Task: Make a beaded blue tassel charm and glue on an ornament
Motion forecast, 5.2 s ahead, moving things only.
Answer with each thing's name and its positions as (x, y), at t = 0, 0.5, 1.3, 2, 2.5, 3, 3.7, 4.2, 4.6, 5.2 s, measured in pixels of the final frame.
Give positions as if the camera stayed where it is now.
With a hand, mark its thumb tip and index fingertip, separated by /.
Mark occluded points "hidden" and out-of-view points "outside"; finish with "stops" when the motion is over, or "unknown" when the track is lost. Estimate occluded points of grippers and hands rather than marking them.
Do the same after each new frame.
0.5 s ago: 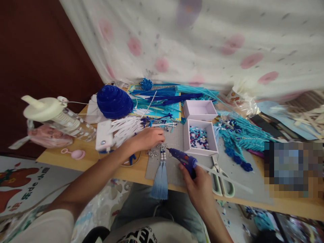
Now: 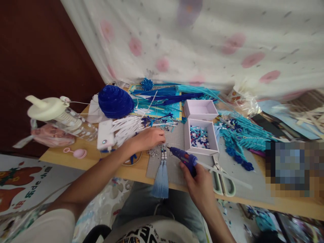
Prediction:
blue hot glue gun: (185, 159) (181, 154) (181, 154) (182, 154) (182, 153) (180, 153) (180, 153) (180, 154) (181, 152) (181, 156)
left hand: (164, 141)/(162, 144) (162, 137)/(164, 139) (158, 135)/(165, 137) (163, 139)/(163, 143) stops
right hand: (184, 163)/(182, 162) (180, 159)/(179, 159) (180, 159)/(179, 157) (182, 159)/(180, 157) (181, 158)/(180, 157) (180, 157)/(179, 158) (179, 157)/(179, 157) (179, 159)/(179, 157) (179, 157)/(179, 157) (180, 160)/(180, 161)

